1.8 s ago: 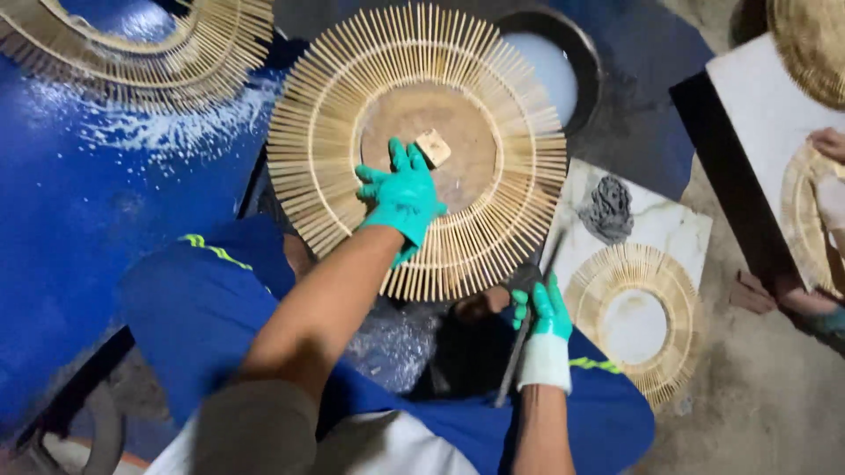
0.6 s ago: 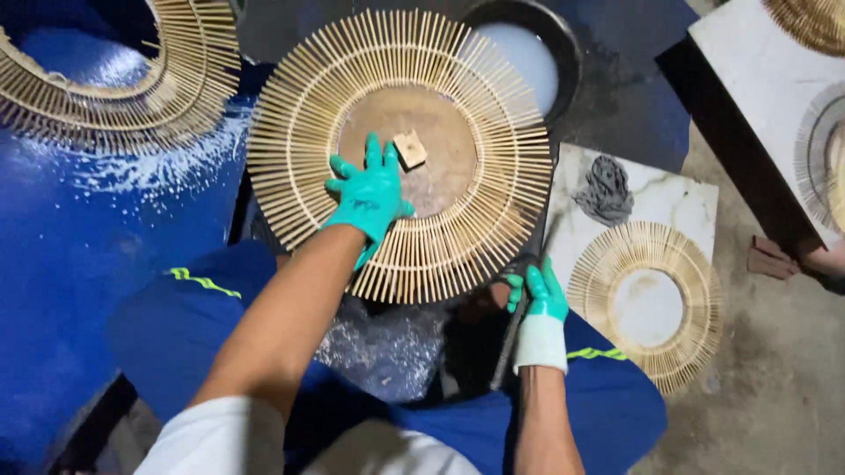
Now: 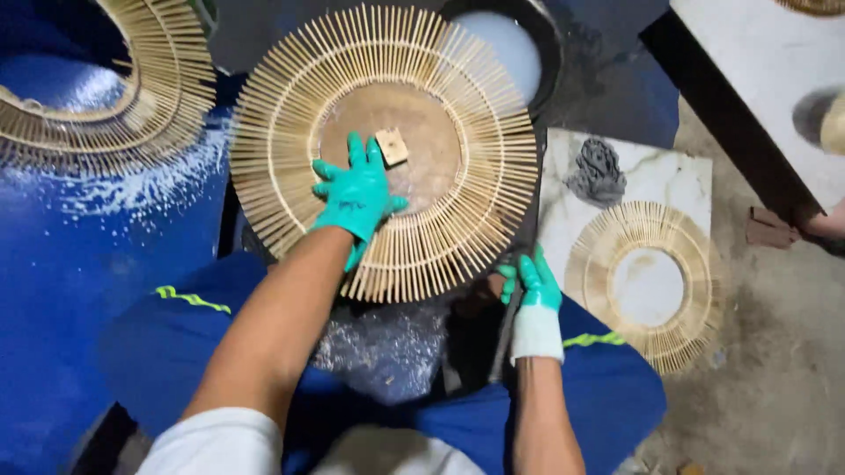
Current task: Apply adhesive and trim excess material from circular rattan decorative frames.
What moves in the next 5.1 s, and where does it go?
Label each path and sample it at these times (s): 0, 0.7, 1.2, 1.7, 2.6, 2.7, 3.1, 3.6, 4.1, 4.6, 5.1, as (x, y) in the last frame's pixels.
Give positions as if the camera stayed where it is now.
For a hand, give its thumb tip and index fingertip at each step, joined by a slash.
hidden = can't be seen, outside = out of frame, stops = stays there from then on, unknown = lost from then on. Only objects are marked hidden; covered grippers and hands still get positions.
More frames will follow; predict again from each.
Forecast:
round rattan spoke frame on wooden disc: (384, 153) (382, 152) (392, 151) (390, 153) (396, 157) (395, 156) (399, 160) (400, 157) (400, 161) (404, 161) (401, 173)
long dark metal file: (515, 297) (516, 297) (514, 295) (517, 294) (513, 298) (516, 300) (518, 303) (519, 298) (525, 304) (524, 304) (521, 315)
left hand: (404, 207)/(368, 138) (395, 204)/(368, 133) (400, 208)/(377, 137) (397, 199)/(376, 131) (399, 205)/(382, 136) (408, 201)/(378, 135) (404, 203)/(386, 131) (415, 205)/(380, 133) (407, 204)/(387, 128) (407, 211)/(391, 139) (411, 216)/(392, 146)
right hand: (525, 262)/(535, 244) (519, 264)/(529, 244) (520, 259)/(529, 240) (525, 264)/(534, 245) (517, 266)/(524, 248) (522, 269)/(531, 251) (526, 273)/(537, 254) (523, 270)/(530, 248) (530, 277)/(542, 258) (528, 274)/(537, 255) (525, 285)/(534, 268)

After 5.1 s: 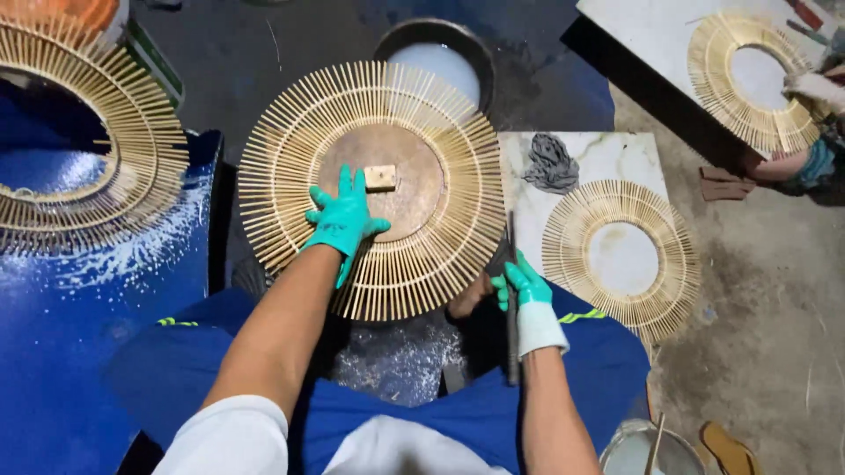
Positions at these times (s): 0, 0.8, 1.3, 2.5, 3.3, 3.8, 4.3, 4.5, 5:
long dark metal file: (512, 297) (513, 291) (512, 291) (515, 286) (518, 282) (522, 284) (530, 292) (528, 288) (518, 284)
left hand: (389, 225)/(359, 166) (396, 227)/(353, 177) (403, 230)/(360, 179) (403, 236)/(356, 193) (398, 238)/(357, 189) (386, 238)/(355, 190) (388, 232)/(349, 185) stops
right hand: (509, 268)/(514, 251) (510, 263)/(511, 249) (508, 262)/(515, 243) (510, 259)/(518, 241) (512, 256)/(518, 235) stops

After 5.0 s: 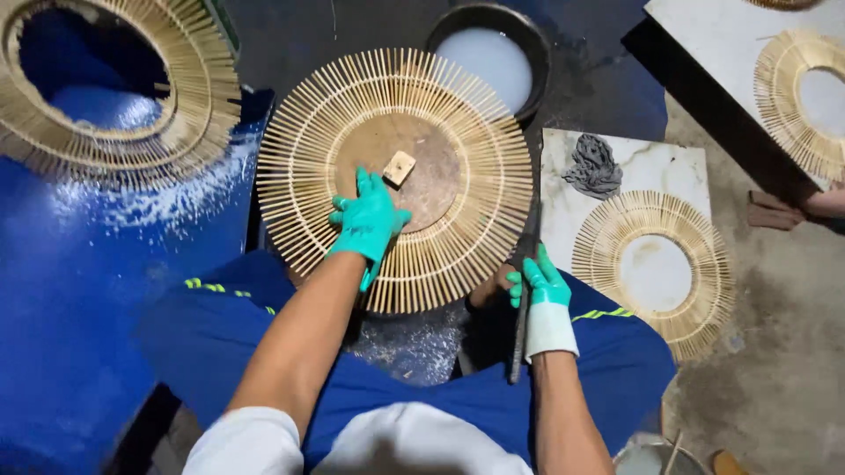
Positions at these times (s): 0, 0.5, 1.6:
round rattan spoke frame on wooden disc: (395, 179) (403, 180) (378, 195)
long dark metal file: (526, 294) (532, 288) (520, 147)
left hand: (405, 216)/(369, 171) (393, 224)/(371, 170) (293, 246)/(296, 233)
right hand: (528, 264)/(537, 246) (530, 255)/(537, 237) (489, 151)/(483, 138)

